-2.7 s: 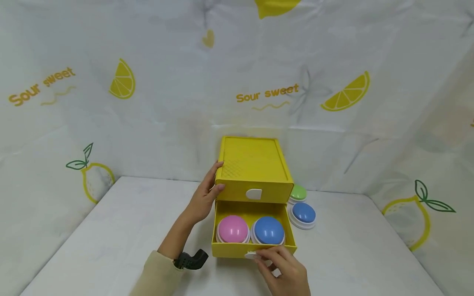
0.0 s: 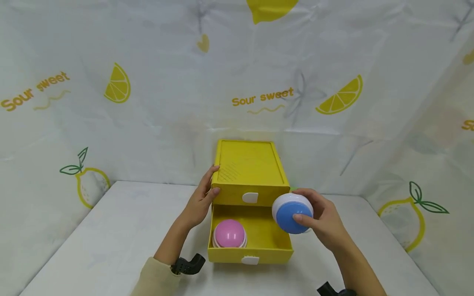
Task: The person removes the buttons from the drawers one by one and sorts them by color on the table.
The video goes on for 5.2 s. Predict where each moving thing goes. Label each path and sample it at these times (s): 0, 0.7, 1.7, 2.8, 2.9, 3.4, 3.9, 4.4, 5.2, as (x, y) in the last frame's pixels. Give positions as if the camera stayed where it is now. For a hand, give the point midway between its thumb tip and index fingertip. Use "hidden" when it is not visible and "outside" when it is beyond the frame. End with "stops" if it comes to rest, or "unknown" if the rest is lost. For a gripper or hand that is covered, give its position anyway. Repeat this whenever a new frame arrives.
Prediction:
blue button with white base: (292, 214) (333, 204) (329, 225) (328, 222) (328, 221) (327, 217) stops
right hand: (298, 205) (344, 196) (344, 215) (337, 224) (335, 222) (335, 218) (326, 205) (267, 219) (234, 227)

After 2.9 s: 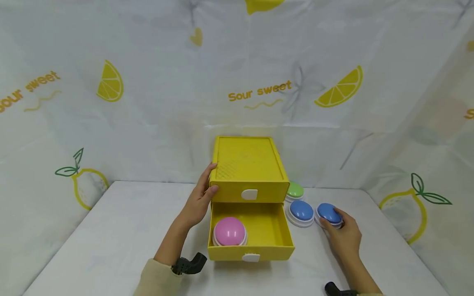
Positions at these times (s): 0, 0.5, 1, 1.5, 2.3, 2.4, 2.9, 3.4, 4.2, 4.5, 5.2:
pink button with white base: (230, 233) (230, 233) (230, 233) (230, 233) (228, 232) (228, 232) (229, 231) (243, 220) (311, 226) (317, 233) (312, 242)
right hand: (336, 216) (336, 213) (326, 200) (267, 216) (233, 225) (233, 227) (230, 228) (243, 215) (320, 215) (327, 222) (321, 233)

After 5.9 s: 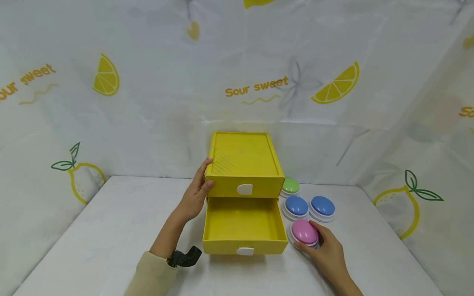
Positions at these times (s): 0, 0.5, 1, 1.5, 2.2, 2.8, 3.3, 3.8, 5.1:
yellow drawer with white handle: (244, 229) (244, 229) (244, 229) (245, 228) (244, 222) (243, 215) (242, 210) (242, 205) (242, 205)
yellow drawer with white handle: hidden hidden hidden hidden hidden hidden (238, 223) (238, 223) (241, 237)
right hand: (309, 233) (307, 237) (277, 253) (255, 256) (253, 242) (252, 226) (251, 213) (251, 215) (250, 255)

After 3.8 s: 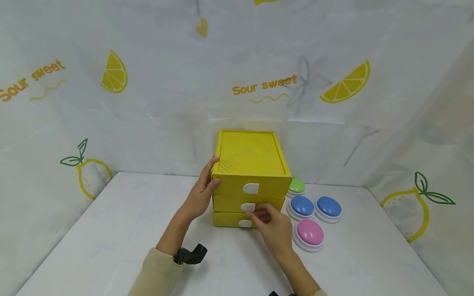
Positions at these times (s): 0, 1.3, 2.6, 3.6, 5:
green button with white base: hidden (260, 233) (259, 249) (288, 228) (317, 187)
yellow drawer with white handle: (245, 220) (247, 237) (246, 248) stops
right hand: (257, 214) (255, 254) (258, 249) (292, 222) (328, 181)

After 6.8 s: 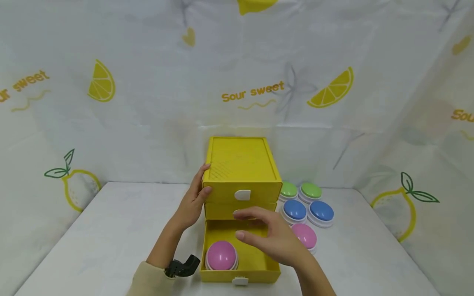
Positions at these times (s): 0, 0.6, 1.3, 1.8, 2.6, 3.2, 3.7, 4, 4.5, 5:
pink button with white base: (221, 257) (221, 257) (220, 256) (221, 255) (221, 254) (237, 243) (304, 223) (325, 224) (337, 234) (333, 237)
right hand: (240, 226) (223, 245) (220, 251) (219, 249) (218, 252) (238, 234) (308, 213) (330, 213) (343, 220) (341, 225)

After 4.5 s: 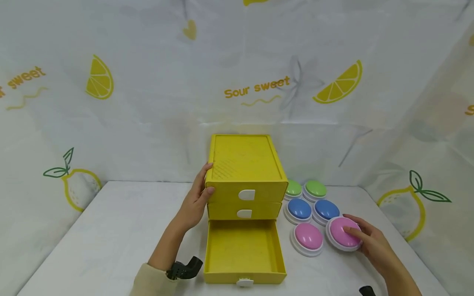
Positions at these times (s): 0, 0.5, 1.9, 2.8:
pink button with white base: (344, 234) (339, 237) (337, 241) (337, 241)
right hand: (350, 219) (347, 225) (295, 242) (251, 287)

